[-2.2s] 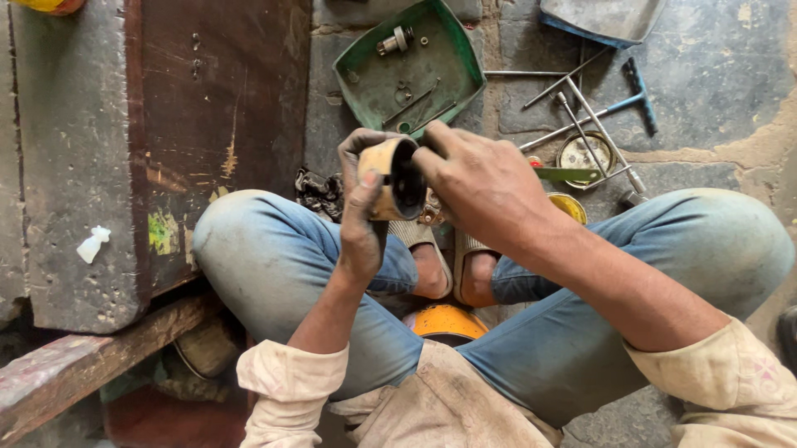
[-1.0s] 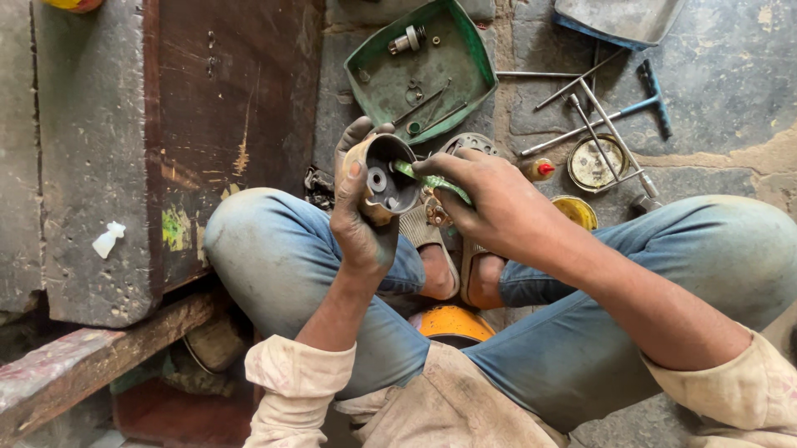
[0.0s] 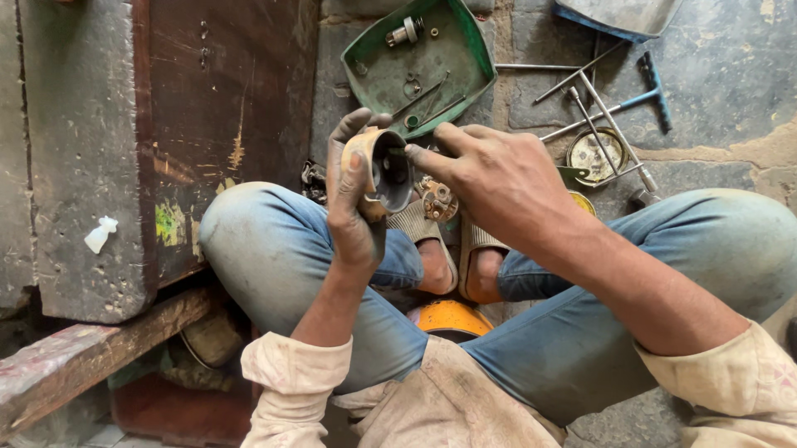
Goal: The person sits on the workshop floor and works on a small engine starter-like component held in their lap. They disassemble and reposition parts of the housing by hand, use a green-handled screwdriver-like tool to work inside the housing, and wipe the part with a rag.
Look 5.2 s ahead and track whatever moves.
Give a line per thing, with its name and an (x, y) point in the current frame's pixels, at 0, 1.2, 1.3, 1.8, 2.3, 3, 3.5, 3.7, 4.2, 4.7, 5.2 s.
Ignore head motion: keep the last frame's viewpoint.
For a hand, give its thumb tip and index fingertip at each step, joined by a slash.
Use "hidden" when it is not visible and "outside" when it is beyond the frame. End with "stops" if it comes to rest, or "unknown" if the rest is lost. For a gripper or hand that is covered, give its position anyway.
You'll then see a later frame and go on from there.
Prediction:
cream cylindrical metal housing: (379, 173) (380, 175) (379, 177) (350, 168) (284, 72) (333, 127) (334, 106) (276, 57) (244, 151) (227, 138) (336, 228)
thin green blade tool: (486, 163) (478, 169) (485, 158) (448, 158) (539, 91) outside (503, 26) stops
leopard-print rag: (314, 180) (314, 180) (314, 180) (314, 180) (314, 180) (314, 180) (314, 180) (314, 180) (314, 180) (275, 251) (477, 384)
left hand: (355, 156)/(365, 114) (361, 161)/(365, 113) (358, 164)/(364, 113) (379, 162)/(357, 112) (325, 89)/(296, 44) (359, 131)/(329, 91) (355, 111)/(319, 69) (269, 84)/(263, 8) (188, 167)/(212, 104) (155, 146)/(207, 97) (293, 246)/(381, 187)
right hand: (450, 179)/(413, 147) (443, 198)/(425, 172) (439, 193)/(421, 172) (471, 182)/(441, 151) (559, 93)/(543, 79) outside outside outside (347, 187)/(360, 168) (350, 215)/(338, 194) (565, 346)/(531, 303)

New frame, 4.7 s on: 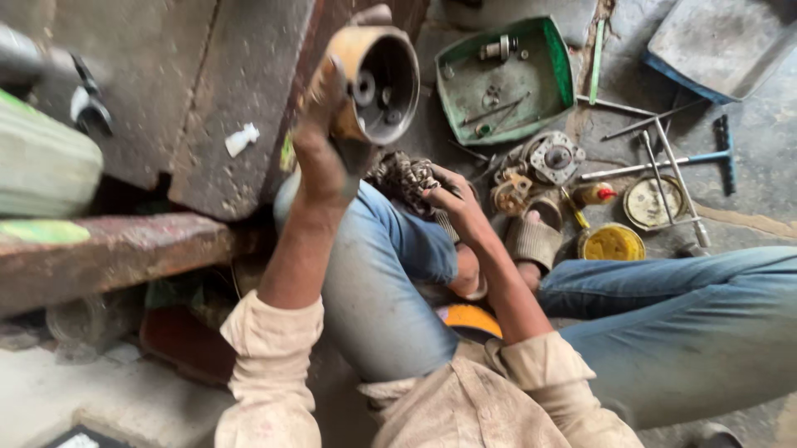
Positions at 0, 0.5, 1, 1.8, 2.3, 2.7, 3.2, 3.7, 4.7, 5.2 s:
cream cylindrical metal housing: (374, 85) (462, 175) (522, 263) (506, 184) (513, 190) (511, 189) (503, 181) (499, 173) (515, 185) (510, 184)
leopard-print rag: (403, 182) (576, 273) (614, 292) (599, 260) (537, 264) (529, 260) (512, 247) (527, 250) (537, 255) (515, 259)
left hand: (324, 74)/(366, 47) (433, 175)/(502, 153) (518, 272)/(558, 264) (489, 131)/(550, 161) (507, 165)/(541, 166) (508, 165)/(537, 172) (499, 163)/(529, 158) (481, 128)/(535, 144) (500, 168)/(547, 165) (495, 160)/(544, 165)
right hand: (424, 194)/(415, 174) (633, 338)/(602, 296) (679, 311)/(653, 274) (583, 245)/(588, 207) (490, 256)/(500, 231) (475, 260)/(496, 218) (470, 255)/(487, 210) (498, 261)/(501, 229) (495, 250)/(500, 227) (480, 269)/(482, 238)

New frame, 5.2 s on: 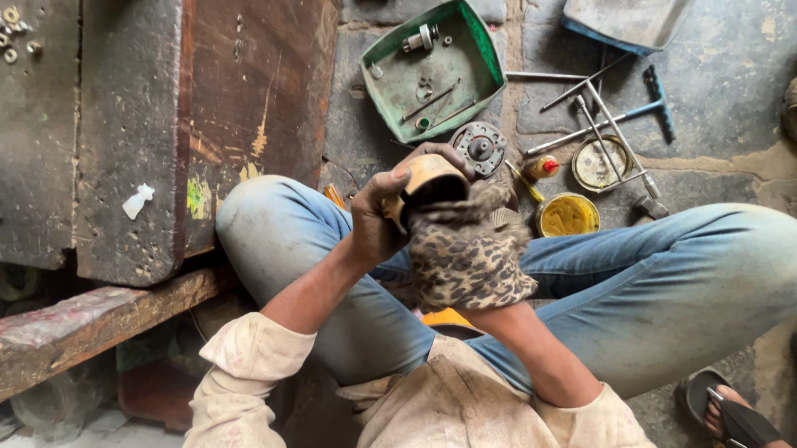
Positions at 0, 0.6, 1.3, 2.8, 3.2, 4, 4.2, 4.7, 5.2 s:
cream cylindrical metal housing: (426, 190) (388, 173) (433, 194) (424, 189) (418, 188) (399, 179) (396, 170) (423, 183) (426, 180)
leopard-print rag: (468, 251) (517, 247) (434, 290) (487, 223) (457, 243) (447, 232) (448, 232) (449, 219) (440, 237)
left hand: (402, 171)/(458, 162) (325, 124)/(416, 127) (427, 205)/(452, 154) (424, 163)/(446, 161) (414, 169)/(445, 154) (383, 143)/(424, 134) (362, 126)/(421, 125) (410, 156)/(440, 146) (420, 157)/(445, 148)
right hand: (433, 270)/(429, 239) (476, 265)/(483, 225) (420, 296)/(425, 237) (448, 240)/(450, 213) (443, 261)/(436, 231) (444, 254)/(430, 232) (454, 256)/(440, 233) (434, 231)/(428, 212) (439, 222)/(435, 201)

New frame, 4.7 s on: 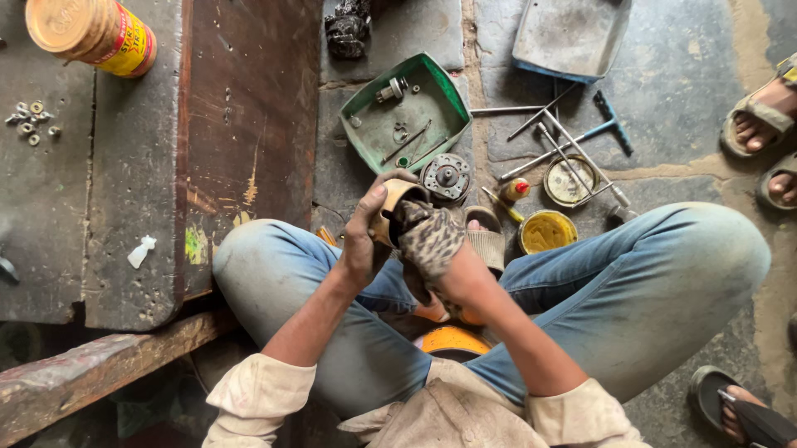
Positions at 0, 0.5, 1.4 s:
leopard-print rag: (431, 245) (425, 263) (458, 251)
left hand: (383, 189)/(410, 178) (392, 189)/(415, 180) (406, 197)/(418, 178)

